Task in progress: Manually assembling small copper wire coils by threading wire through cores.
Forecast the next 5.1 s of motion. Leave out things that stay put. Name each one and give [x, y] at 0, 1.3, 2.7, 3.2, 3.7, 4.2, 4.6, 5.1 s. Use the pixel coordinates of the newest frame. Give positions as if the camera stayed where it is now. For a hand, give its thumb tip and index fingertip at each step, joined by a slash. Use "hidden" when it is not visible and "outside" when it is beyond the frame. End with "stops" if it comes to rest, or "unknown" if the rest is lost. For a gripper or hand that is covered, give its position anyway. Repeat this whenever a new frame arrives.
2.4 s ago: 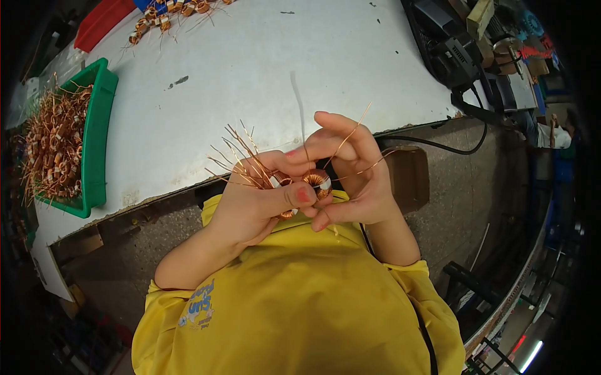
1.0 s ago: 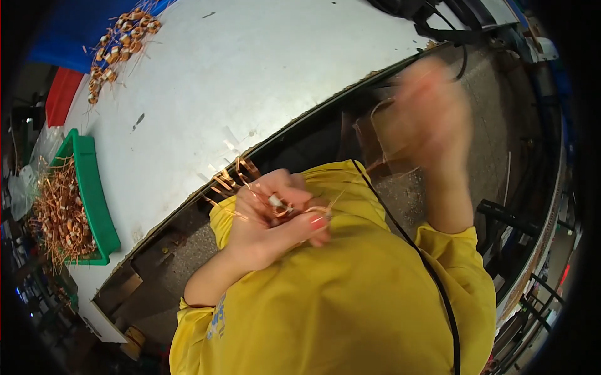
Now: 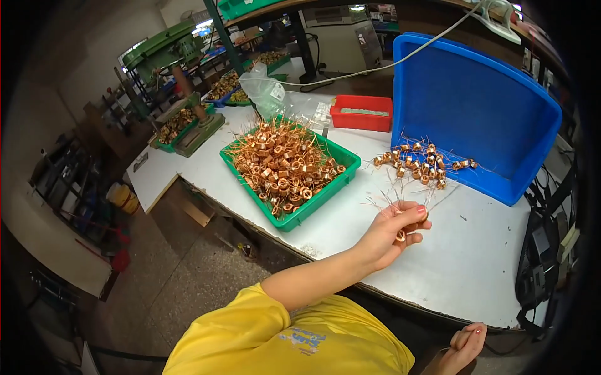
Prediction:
bunch of copper wire coils: [406, 231] [468, 255] [417, 225] [415, 256] hidden hidden hidden hidden
left hand: [422, 225]/[421, 224] [475, 265]/[479, 263] [427, 206]/[427, 211] [431, 241]/[429, 250] [393, 215]/[380, 219] [332, 115]/[328, 108] [413, 157]/[410, 156] [411, 165]/[410, 160]
right hand: [477, 328]/[467, 333] [488, 326]/[481, 327] [454, 281]/[447, 281] [435, 284]/[433, 279] [446, 302]/[440, 301] [454, 294]/[450, 292] [449, 303]/[445, 300] [447, 311]/[441, 311]

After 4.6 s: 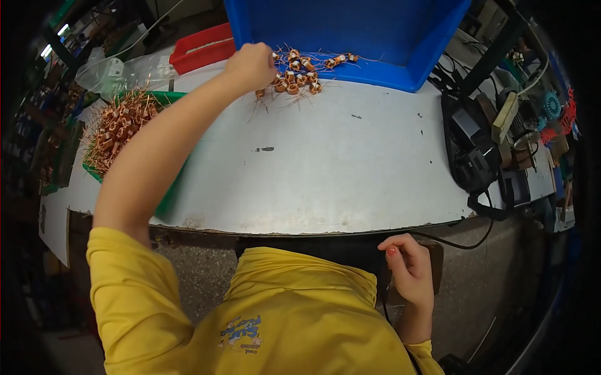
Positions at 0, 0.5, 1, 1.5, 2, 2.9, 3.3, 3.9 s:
copper wire coil: hidden hidden [301, 168] [337, 230] [343, 236] [338, 242] [338, 254] [352, 248]
left hand: [270, 72]/[267, 72] [273, 82]/[271, 77] [293, 167]/[302, 152] [334, 241]/[344, 221] [338, 237]/[346, 224] [332, 247]/[342, 236] [331, 260]/[340, 247] [350, 251]/[354, 237]
right hand: [391, 252]/[384, 250] [392, 263]/[384, 264] [371, 258]/[363, 257] [346, 251]/[353, 220] [341, 254]/[354, 219] [336, 258]/[347, 224] [335, 265]/[348, 225] [352, 263]/[374, 219]

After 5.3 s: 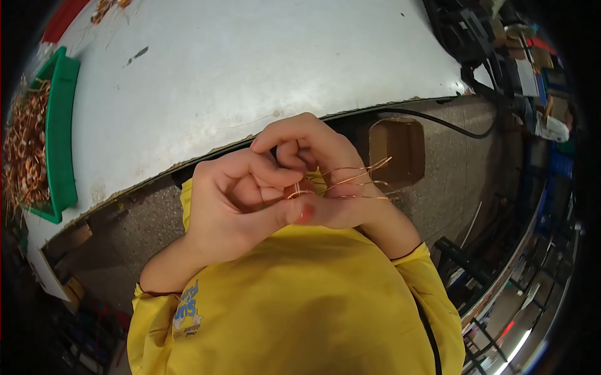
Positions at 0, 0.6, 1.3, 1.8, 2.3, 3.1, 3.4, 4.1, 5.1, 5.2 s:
copper wire coil: [300, 194] [361, 231] hidden hidden [96, 208] [165, 217] [200, 217] [245, 198] [233, 206] [225, 210]
copper wire coil: hidden hidden hidden hidden outside [208, 217] [242, 237] [298, 195] [293, 209] hidden
left hand: [298, 212]/[290, 184] [343, 253]/[343, 223] [256, 328]/[234, 323] [55, 200]/[56, 220] [77, 150]/[94, 148] [180, 237]/[214, 146] [219, 250]/[250, 179] [293, 224]/[293, 182] [291, 219]/[280, 203] [293, 228]/[280, 218]
right hand: [277, 201]/[266, 153] [398, 178]/[383, 184] outside unknown

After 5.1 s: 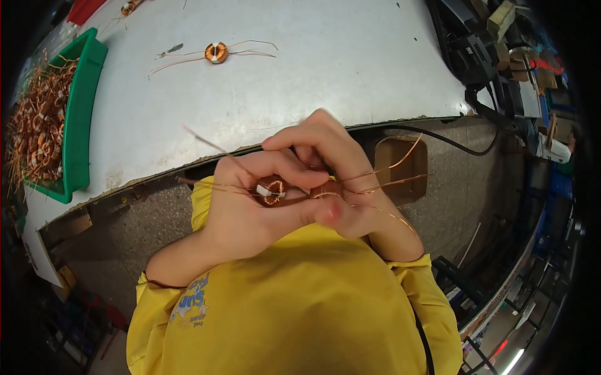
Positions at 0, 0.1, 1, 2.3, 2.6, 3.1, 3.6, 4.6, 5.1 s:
copper wire coil: [271, 190] [264, 193] [169, 263] hidden hidden hidden hidden hidden hidden
copper wire coil: [216, 53] [216, 53] [216, 53] [276, 136] [274, 153] [271, 201] [289, 189] [316, 192] [311, 209]
left hand: [320, 205]/[313, 189] [322, 212]/[313, 201] [183, 292]/[188, 260] [221, 160]/[231, 128] [228, 181]/[244, 132] [273, 212]/[278, 162] [296, 198]/[304, 165] [305, 207]/[304, 183] [324, 205]/[318, 182]
right hand: [307, 205]/[278, 146] [307, 192]/[272, 155] [186, 44]/[187, 32] [259, 167]/[251, 133] [290, 207]/[270, 142] [298, 253]/[301, 104] [315, 222]/[348, 113] [317, 236]/[334, 127] [298, 187]/[283, 161]

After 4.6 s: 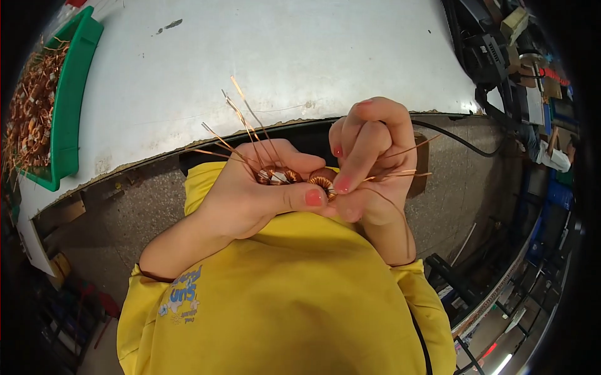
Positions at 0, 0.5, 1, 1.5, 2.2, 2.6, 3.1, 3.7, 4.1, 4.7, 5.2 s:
copper wire coil: [322, 184] [358, 201] [387, 216] outside hidden hidden hidden hidden hidden hidden hidden
copper wire coil: hidden hidden hidden hidden hidden hidden hidden outside outside [419, 72] [410, 119]
left hand: [318, 203]/[317, 173] [340, 201]/[335, 173] [365, 240]/[361, 203] outside/[330, 344] [261, 295]/[253, 300] [225, 243]/[223, 273] [292, 310]/[287, 314] [182, 259]/[230, 310] [270, 201]/[284, 230] [230, 25]/[260, 37] [295, 154]/[307, 166]
right hand: [332, 237]/[364, 108] [311, 177]/[296, 145] [468, 170]/[463, 183] [525, 116]/[500, 136] unknown

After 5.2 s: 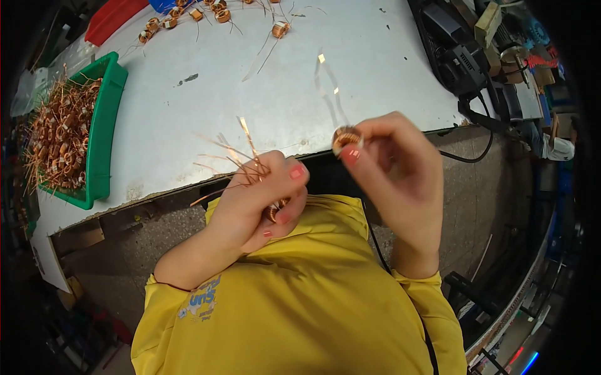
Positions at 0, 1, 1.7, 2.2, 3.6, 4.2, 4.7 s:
copper wire coil: [347, 141] [289, 182] [305, 191] [316, 200] [319, 222] hidden hidden
left hand: [273, 173]/[281, 180] [267, 183]/[284, 159] [296, 201]/[304, 176] [307, 211]/[314, 188] [313, 234]/[305, 217] [271, 267]/[262, 257] [254, 293]/[241, 288]
right hand: [354, 157]/[354, 143] [309, 219]/[311, 155] [319, 228]/[341, 132] [306, 240]/[315, 139] [450, 170]/[446, 175] [435, 180]/[416, 189] [451, 213]/[432, 228]

